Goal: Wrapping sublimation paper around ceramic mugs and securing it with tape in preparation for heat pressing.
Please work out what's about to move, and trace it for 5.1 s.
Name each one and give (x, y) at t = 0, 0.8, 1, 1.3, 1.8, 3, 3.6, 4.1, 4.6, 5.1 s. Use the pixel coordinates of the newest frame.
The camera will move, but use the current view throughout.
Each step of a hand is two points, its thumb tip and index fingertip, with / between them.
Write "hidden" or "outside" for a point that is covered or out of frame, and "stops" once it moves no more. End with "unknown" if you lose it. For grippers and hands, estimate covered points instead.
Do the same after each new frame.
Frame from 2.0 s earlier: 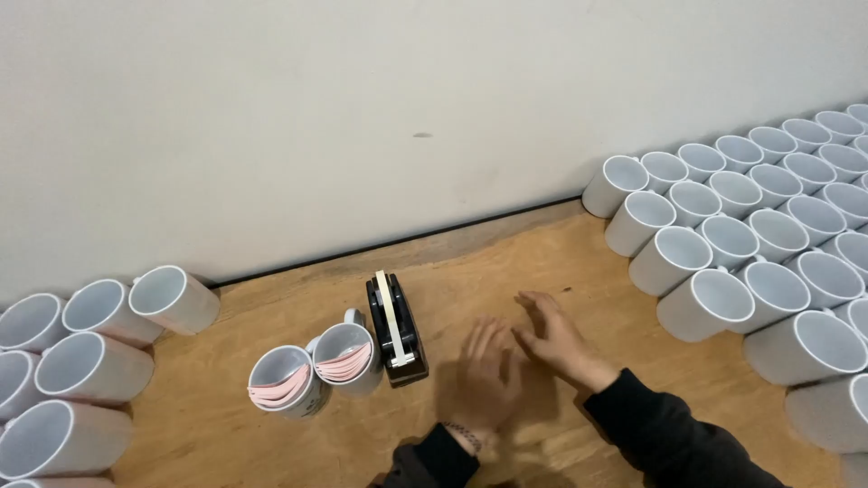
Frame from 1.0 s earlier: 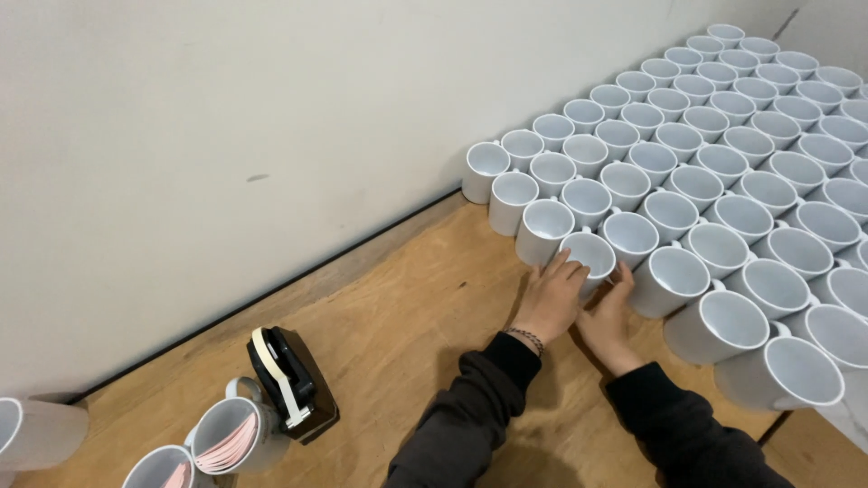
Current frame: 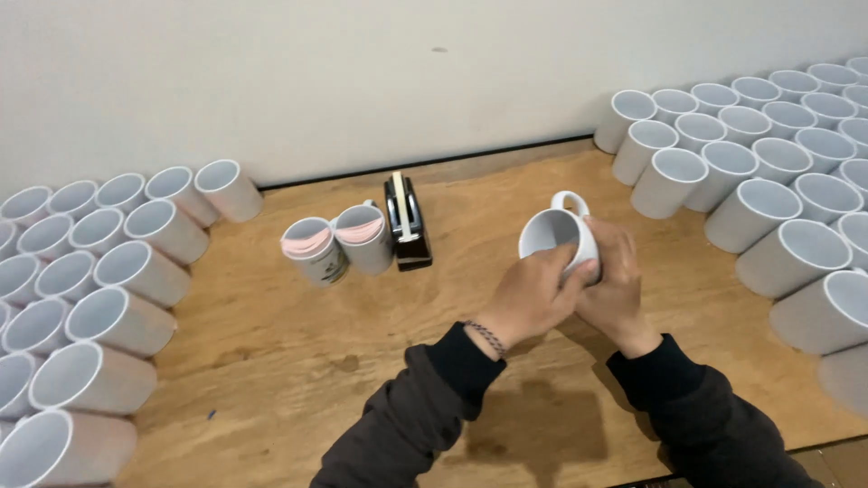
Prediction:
white ceramic mug: (559, 244) (278, 362) (260, 360) (246, 366) (229, 375) (247, 364) (283, 357) (288, 358) (265, 366) (295, 354)
black tape dispenser: (407, 222) (387, 241) (380, 239) (372, 233) (372, 233) (372, 233) (381, 228) (375, 224) (366, 207) (366, 207)
printed mug holding pink sheets: (315, 251) (315, 251) (315, 251) (315, 251) (295, 270) (303, 267) (331, 261) (331, 264) stops
printed mug holding pink sheets: (364, 237) (364, 237) (364, 237) (364, 237) (353, 266) (362, 254) (391, 275) (390, 283) (393, 272) (393, 272)
left hand: (590, 272)/(578, 259) (264, 355)/(294, 342) (251, 357)/(278, 344) (246, 361)/(276, 348) (246, 365)/(275, 355) (261, 357)/(289, 346) (295, 348)/(320, 341) (298, 351)/(325, 345) (287, 355)/(313, 354) (305, 357)/(326, 335)
right hand: (555, 268)/(586, 224) (368, 290)/(407, 244) (373, 281)/(389, 229) (288, 298)/(278, 271) (286, 297)/(271, 258) (301, 295)/(308, 280) (334, 291)/(344, 272) (330, 295)/(348, 274) (336, 255)/(341, 259) (326, 256)/(317, 255)

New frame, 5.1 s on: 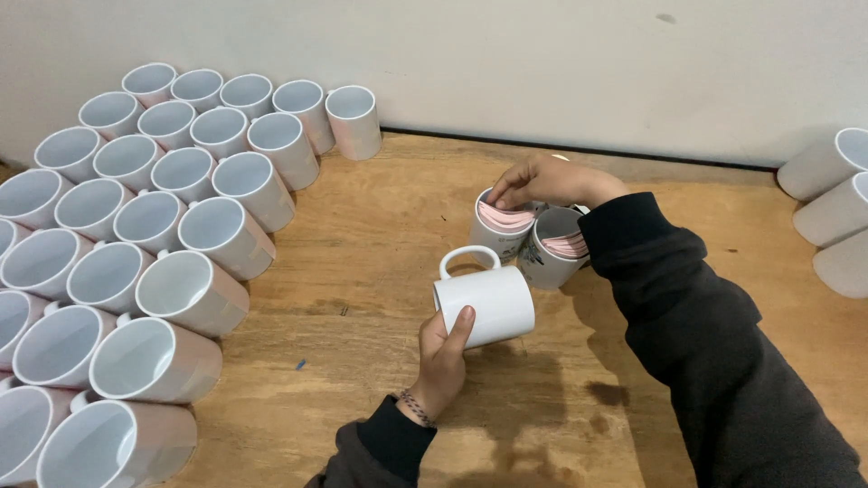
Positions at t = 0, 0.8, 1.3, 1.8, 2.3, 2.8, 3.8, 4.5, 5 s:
white ceramic mug: (486, 306) (487, 305) (488, 305) (491, 306) (489, 306) (490, 307) (488, 308) (529, 360) (599, 376)
pink sublimation paper sheet: hidden (504, 199) (506, 203) (506, 204) (507, 205) (506, 205) (514, 184) (590, 390) (623, 395)
left hand: (469, 310)/(481, 292) (470, 311)/(487, 296) (471, 313)/(489, 301) (472, 314)/(493, 311) (472, 313)/(492, 305) (473, 314)/(492, 310) (468, 317)/(484, 296) (507, 382)/(548, 361) (580, 406)/(601, 382)
right hand: (500, 206)/(487, 203) (504, 198)/(514, 175) (505, 197)/(503, 201) (509, 196)/(505, 202) (511, 198)/(504, 194) (511, 196)/(506, 192) (519, 183)/(522, 186) (546, 390)/(557, 370) (655, 454)/(686, 405)

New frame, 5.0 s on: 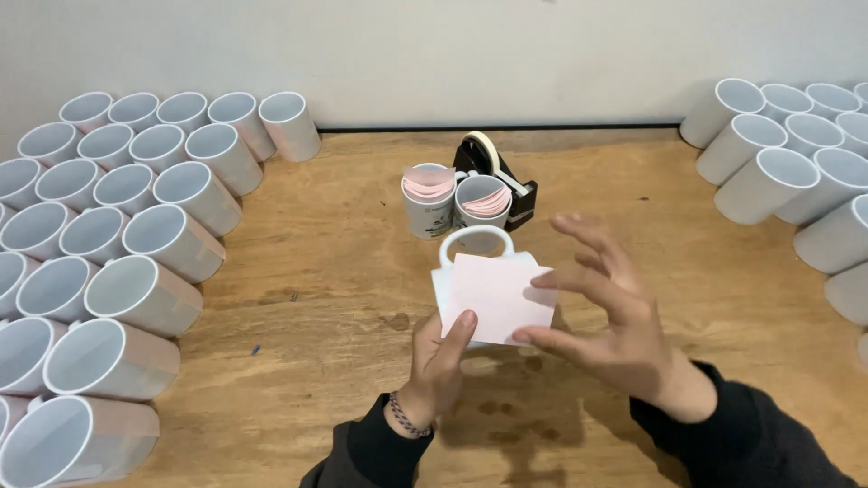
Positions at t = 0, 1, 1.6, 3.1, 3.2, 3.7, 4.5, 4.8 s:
white ceramic mug: (486, 291) (496, 329) (496, 333) (492, 318) (491, 319) (490, 322) (489, 315) (487, 311)
pink sublimation paper sheet: (499, 300) (503, 360) (500, 362) (495, 342) (494, 342) (492, 344) (491, 337) (490, 333)
left hand: (468, 316)/(492, 300) (485, 362)/(494, 324) (471, 381)/(460, 330) (474, 340)/(492, 322) (472, 338)/(493, 324) (464, 341)/(480, 330) (467, 330)/(491, 321) (464, 328)/(487, 323)
right hand: (522, 338)/(537, 291) (535, 388)/(545, 337) (546, 387)/(547, 326) (521, 370)/(546, 315) (519, 373)/(546, 313) (516, 379)/(544, 310) (516, 373)/(541, 302) (515, 368)/(535, 294)

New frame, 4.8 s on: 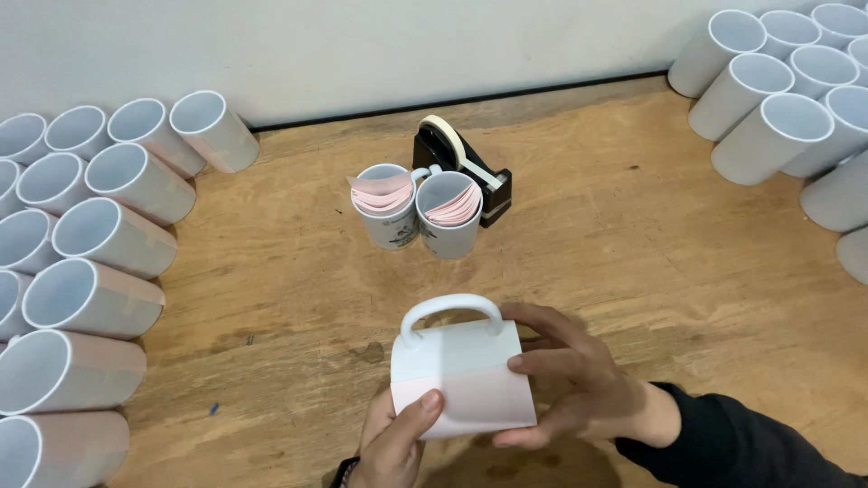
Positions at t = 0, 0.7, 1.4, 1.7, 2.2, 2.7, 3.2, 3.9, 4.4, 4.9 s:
small piece of tape: hidden hidden hidden (504, 191) (497, 188) (521, 237) (461, 378) (464, 373) (462, 386) (473, 385)
left hand: (434, 393)/(462, 374) (417, 386)/(440, 364) (418, 385)/(449, 354) (421, 384)/(449, 350) (421, 384)/(442, 355) (426, 388)/(459, 356) (437, 400)/(471, 383) (444, 408)/(464, 356) (451, 413)/(474, 374) (456, 410)/(477, 387)
right hand: (498, 446)/(512, 365) (504, 169)/(494, 172) (491, 171)/(509, 179) (504, 184)/(503, 192) (500, 193)/(498, 196) (528, 240)/(528, 255) (473, 375)/(474, 394) (478, 376)/(469, 362) (478, 383)/(468, 383) (472, 408)/(457, 371)

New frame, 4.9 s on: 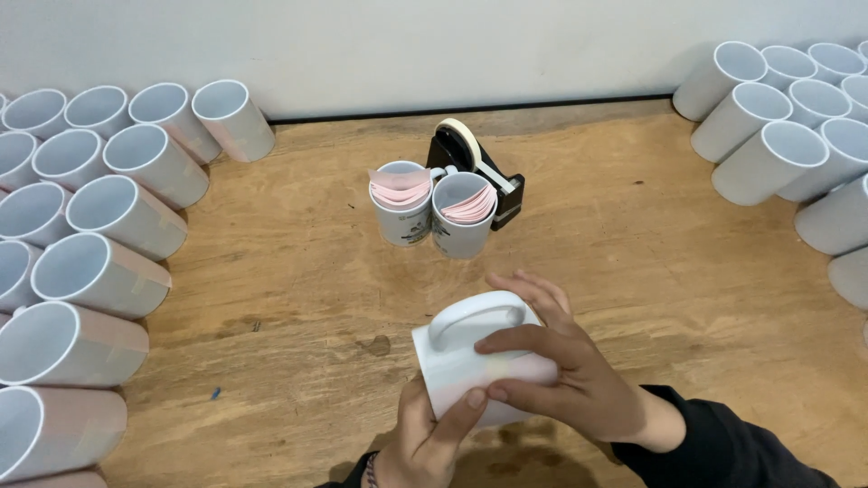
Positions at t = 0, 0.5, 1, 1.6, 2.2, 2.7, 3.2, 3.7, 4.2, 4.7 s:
white ceramic mug: (483, 366) (468, 367) (472, 362) (484, 340) (479, 349) (478, 349) (476, 346) (475, 347) (491, 365) (504, 365)
pink sublimation paper sheet: (495, 386) (465, 387) (470, 373) (481, 344) (476, 358) (476, 358) (475, 355) (475, 356) (474, 366) (488, 366)
small piece of tape: (496, 366) (458, 351) (463, 338) (480, 298) (475, 309) (475, 311) (475, 308) (474, 310) (491, 314) (502, 314)
left hand: (478, 390)/(497, 372) (421, 366)/(448, 335) (434, 363)/(456, 332) (454, 382)/(442, 344) (453, 405)/(420, 347) (454, 408)/(423, 351) (456, 405)/(419, 350) (457, 408)/(423, 354) (441, 395)/(438, 375) (457, 393)/(444, 389)
right hand: (495, 389)/(482, 351) (538, 454)/(519, 357) (529, 411)/(523, 335) (540, 392)/(545, 289) (547, 417)/(546, 307) (545, 419)/(544, 308) (545, 409)/(544, 308) (552, 411)/(543, 304) (547, 451)/(553, 318) (551, 436)/(563, 323)

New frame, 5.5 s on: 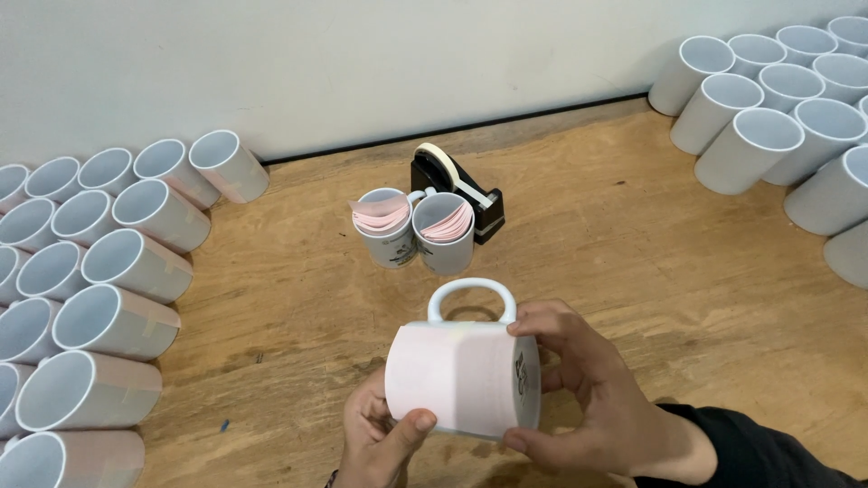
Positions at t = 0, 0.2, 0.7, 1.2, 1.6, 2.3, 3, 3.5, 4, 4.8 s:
white ceramic mug: (462, 377) (460, 373) (453, 361) (426, 336) (378, 324) (391, 329) (393, 332) (395, 336) (406, 338) (396, 342)
pink sublimation paper sheet: (452, 380) (452, 376) (450, 361) (425, 334) (376, 320) (389, 323) (391, 328) (398, 340) (414, 343) (409, 350)
small piece of tape: (458, 329) (456, 327) (446, 315) (414, 297) (358, 292) (372, 294) (374, 297) (371, 305) (388, 306) (395, 315)
small piece of tape: hidden hidden hidden hidden hidden (494, 208) (496, 222) (460, 374) (444, 380) (451, 380)
left hand: (430, 412)/(419, 411) (430, 409)/(424, 396) (437, 404)/(427, 369) (416, 377)/(405, 342) (374, 358)/(360, 318) (387, 363)/(373, 322) (387, 368)/(377, 325) (408, 387)/(394, 351) (426, 388)/(399, 368) (420, 395)/(412, 369)
right hand: (509, 442)/(512, 335) (508, 432)/(510, 332) (507, 399)/(494, 316) (521, 248)/(495, 232) (478, 195)/(478, 203) (492, 204)/(495, 208) (502, 224)/(501, 228) (469, 378)/(464, 379) (451, 381)/(442, 380) (451, 371)/(452, 375)

